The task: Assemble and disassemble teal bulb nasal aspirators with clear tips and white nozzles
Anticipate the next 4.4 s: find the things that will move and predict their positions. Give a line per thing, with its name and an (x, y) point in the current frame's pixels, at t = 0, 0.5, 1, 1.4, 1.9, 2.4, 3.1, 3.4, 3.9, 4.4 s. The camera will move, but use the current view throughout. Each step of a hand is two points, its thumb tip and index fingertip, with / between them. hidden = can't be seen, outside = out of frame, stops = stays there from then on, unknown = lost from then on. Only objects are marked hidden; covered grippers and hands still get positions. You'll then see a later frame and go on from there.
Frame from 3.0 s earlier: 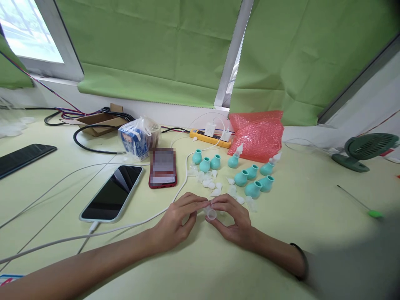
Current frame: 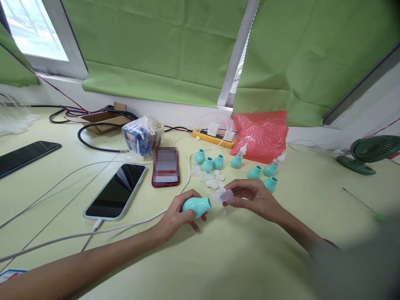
teal bulb: (196, 207) (195, 209) (195, 211) (195, 212) (197, 217) (192, 210) (193, 211) (192, 213) (192, 216) (194, 221)
clear plastic tip: (224, 197) (217, 207) (217, 210) (214, 210) (214, 213) (207, 203) (207, 207) (208, 208) (208, 210) (209, 215)
white nozzle: (220, 192) (220, 192) (220, 192) (220, 192) (220, 192) (219, 192) (223, 198) (218, 203) (218, 206) (219, 212)
left hand: (197, 216)/(204, 207) (212, 216)/(209, 212) (213, 219)/(208, 213) (209, 218)/(208, 211) (208, 222)/(208, 213) (207, 210)/(204, 204) (207, 214)/(204, 206) (208, 215)/(208, 207) (208, 217)/(208, 207) (208, 220)/(210, 204)
right hand: (227, 203)/(223, 196) (225, 214)/(218, 205) (224, 217)/(216, 211) (218, 215)/(220, 220) (218, 218)/(212, 223) (221, 194)/(218, 201) (222, 199)/(222, 199) (223, 207)/(222, 201) (224, 214)/(220, 204) (225, 217)/(221, 213)

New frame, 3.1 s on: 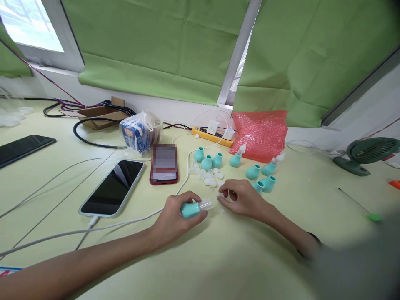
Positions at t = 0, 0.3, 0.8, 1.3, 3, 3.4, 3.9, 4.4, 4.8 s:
teal bulb: (191, 209) (190, 211) (190, 213) (192, 219) (190, 223) (190, 226) (239, 170) (240, 173) (240, 173)
clear plastic tip: (206, 205) (206, 206) (206, 208) (207, 213) (207, 210) (209, 210) (251, 162) (245, 165) (245, 165)
white nozzle: (222, 196) (217, 202) (217, 204) (217, 210) (214, 205) (216, 205) (257, 157) (249, 160) (249, 160)
left hand: (206, 212)/(202, 204) (207, 213)/(206, 205) (207, 215)/(206, 205) (206, 218)/(208, 202) (209, 211)/(210, 224) (209, 210)/(207, 229) (199, 199)/(209, 204) (203, 206)/(209, 210) (205, 210)/(209, 215)
right hand: (221, 197)/(221, 197) (222, 205)/(221, 199) (223, 212)/(219, 202) (223, 216)/(219, 212) (217, 206)/(217, 205) (219, 208)/(210, 202) (260, 153)/(257, 156) (256, 154)/(256, 149) (236, 195)/(227, 185)

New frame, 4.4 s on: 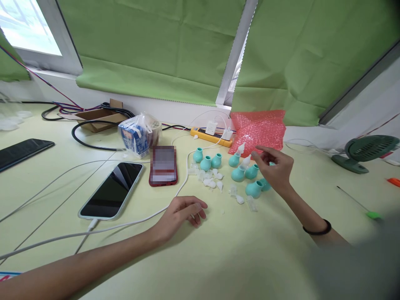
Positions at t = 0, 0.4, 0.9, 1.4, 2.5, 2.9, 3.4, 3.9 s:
clear plastic tip: (233, 191) (233, 190) (209, 205) (205, 207) (206, 209) (205, 207) (202, 206) (201, 208)
left hand: (202, 207)/(209, 211) (204, 211)/(208, 215) (206, 208)/(209, 210) (203, 200)/(207, 210) (205, 203)/(202, 209) (204, 200)/(201, 208) (202, 197)/(198, 206) (202, 199)/(197, 208)
right hand: (254, 155)/(254, 149) (235, 195)/(226, 185) (215, 211)/(207, 199) (210, 219)/(208, 203) (213, 212)/(208, 209) (212, 209)/(206, 205) (210, 216)/(202, 203) (208, 217)/(201, 206)

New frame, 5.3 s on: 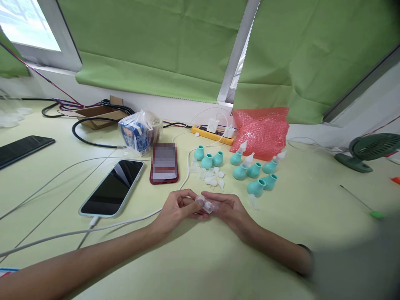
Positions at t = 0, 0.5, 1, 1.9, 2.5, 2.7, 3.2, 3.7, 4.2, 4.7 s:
clear plastic tip: (207, 205) (206, 208) (206, 209) (210, 204) (211, 208) (210, 208) (212, 207) (222, 195) (272, 176) (268, 176)
left hand: (204, 201)/(203, 206) (210, 208)/(206, 212) (210, 208)/(206, 214) (207, 208)/(212, 202) (208, 215)/(214, 209) (207, 216)/(213, 206) (207, 214)/(212, 205) (206, 208)/(211, 199) (203, 206)/(210, 205) (202, 209)/(212, 209)
right hand: (211, 207)/(202, 194) (210, 212)/(203, 207) (209, 211)/(203, 206) (211, 216)/(207, 201) (211, 220)/(205, 209) (211, 220)/(206, 207) (213, 218)/(207, 205) (226, 206)/(219, 194) (272, 180)/(269, 180) (268, 182)/(264, 180)

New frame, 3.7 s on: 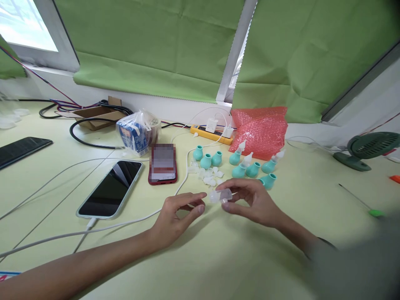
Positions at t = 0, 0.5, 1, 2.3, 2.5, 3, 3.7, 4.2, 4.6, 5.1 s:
teal bulb: (260, 182) (260, 182) (256, 188) (192, 209) (193, 209) (191, 210) (194, 216) (196, 220) (198, 223) (194, 216)
clear plastic tip: (221, 196) (270, 176) (266, 176) (215, 208) (212, 203) (213, 203) (212, 213) (213, 216) (213, 217) (211, 210)
left hand: (204, 209)/(209, 199) (201, 207)/(209, 205) (200, 209)/(210, 209) (208, 216)/(203, 199) (208, 214)/(204, 205) (208, 219)/(200, 203) (205, 221)/(205, 209) (205, 222)/(208, 214) (208, 225)/(210, 215) (205, 219)/(207, 209)
right hand: (224, 207)/(217, 195) (270, 180)/(268, 180) (266, 182)/(263, 179) (211, 201)/(214, 205) (212, 197)/(209, 199) (214, 213)/(212, 198) (213, 220)/(207, 210) (211, 217)/(209, 216) (209, 215)/(212, 219) (214, 192)/(215, 192)

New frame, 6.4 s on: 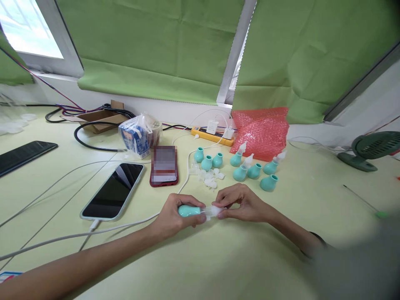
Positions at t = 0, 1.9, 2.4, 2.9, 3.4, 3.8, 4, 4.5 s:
teal bulb: (189, 211) (253, 181) stops
clear plastic tip: (206, 212) (260, 173) stops
white nozzle: (215, 212) (265, 168) stops
clear plastic tip: hidden (249, 199) (224, 178) (207, 200) (205, 204) stops
right hand: (219, 218)/(211, 213) (257, 208)/(245, 197) (223, 192)/(228, 175) (216, 193)/(213, 190) (216, 190)/(213, 191) (212, 203)/(207, 202) stops

